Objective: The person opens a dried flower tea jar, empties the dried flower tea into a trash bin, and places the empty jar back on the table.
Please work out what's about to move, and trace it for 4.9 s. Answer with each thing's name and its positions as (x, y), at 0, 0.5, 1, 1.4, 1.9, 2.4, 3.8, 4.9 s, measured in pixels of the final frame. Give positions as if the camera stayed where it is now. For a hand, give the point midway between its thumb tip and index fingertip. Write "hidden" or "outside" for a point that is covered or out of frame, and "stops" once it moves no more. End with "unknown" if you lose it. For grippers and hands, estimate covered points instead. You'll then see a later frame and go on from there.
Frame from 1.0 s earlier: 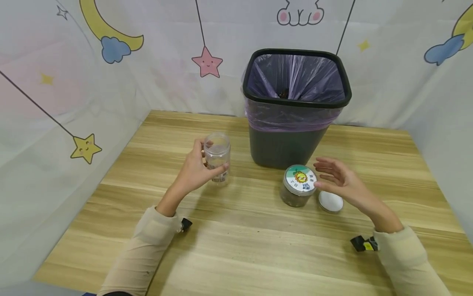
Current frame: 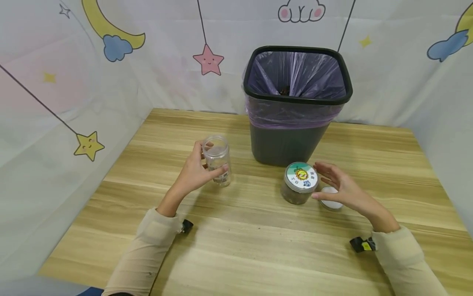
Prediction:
left hand: (216, 155) (210, 160) (212, 184) (242, 186) (271, 180) (286, 181) (295, 183) (299, 183)
right hand: (309, 178) (311, 179) (312, 178) (308, 177) (303, 175) (300, 176) (295, 175) (294, 175)

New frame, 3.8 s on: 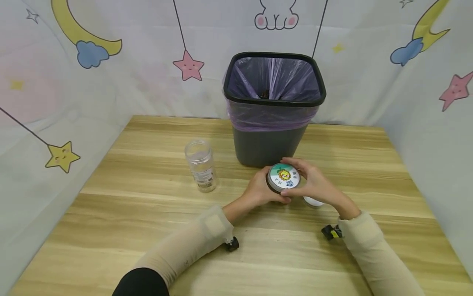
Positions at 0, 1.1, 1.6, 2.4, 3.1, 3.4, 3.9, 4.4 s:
short clear flower tea jar: (281, 184) (280, 183) (279, 182) (277, 182) (275, 183) (273, 182) stops
right hand: (278, 175) (277, 175) (276, 174) (274, 175) (274, 180) (271, 178) (267, 173) (267, 175)

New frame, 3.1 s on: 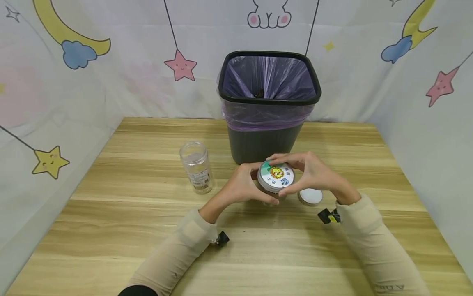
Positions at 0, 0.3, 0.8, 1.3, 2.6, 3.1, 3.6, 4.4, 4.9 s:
right hand: (271, 180) (268, 178) (264, 172) (264, 175) (266, 179) (264, 178) (267, 182) (265, 177) (265, 178)

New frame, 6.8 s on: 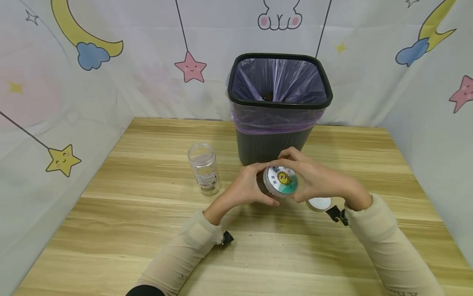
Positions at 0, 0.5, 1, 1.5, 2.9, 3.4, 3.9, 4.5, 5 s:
short clear flower tea jar: (272, 183) (271, 181) (273, 184) (271, 184) (265, 182) (264, 180) (266, 178) (266, 174) (263, 163)
jar lid with cartoon label: (282, 179) (281, 176) (285, 181) (283, 181) (296, 184) (292, 193) (290, 198) stops
left hand: (272, 183) (272, 183) (274, 185) (273, 187) (260, 185) (259, 183) (260, 180) (262, 177) (261, 167)
right hand: (275, 181) (269, 179) (275, 184) (269, 182) (285, 184) (280, 193) (281, 201) (280, 202) (290, 169)

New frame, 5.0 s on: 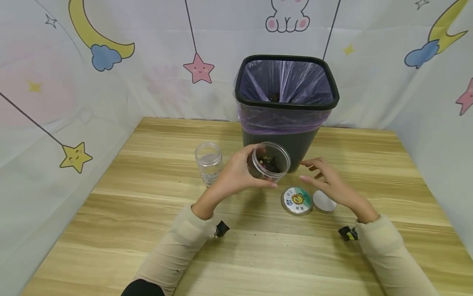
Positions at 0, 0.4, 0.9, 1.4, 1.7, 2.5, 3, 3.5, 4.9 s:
short clear flower tea jar: (268, 163) (264, 154) (248, 141) (234, 130) (226, 117) (219, 74) (234, 60) (249, 56) (265, 61)
left hand: (266, 166) (263, 158) (248, 145) (233, 131) (226, 119) (220, 80) (231, 65) (247, 61) (256, 57)
right hand: (296, 169) (317, 135) (319, 96) unknown

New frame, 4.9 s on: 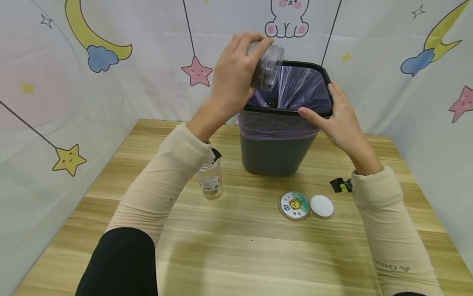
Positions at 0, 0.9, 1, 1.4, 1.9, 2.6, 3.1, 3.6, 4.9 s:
left hand: (255, 62) (255, 59) (256, 57) (256, 55) (252, 56) (251, 55) (255, 51) (254, 51) (259, 55)

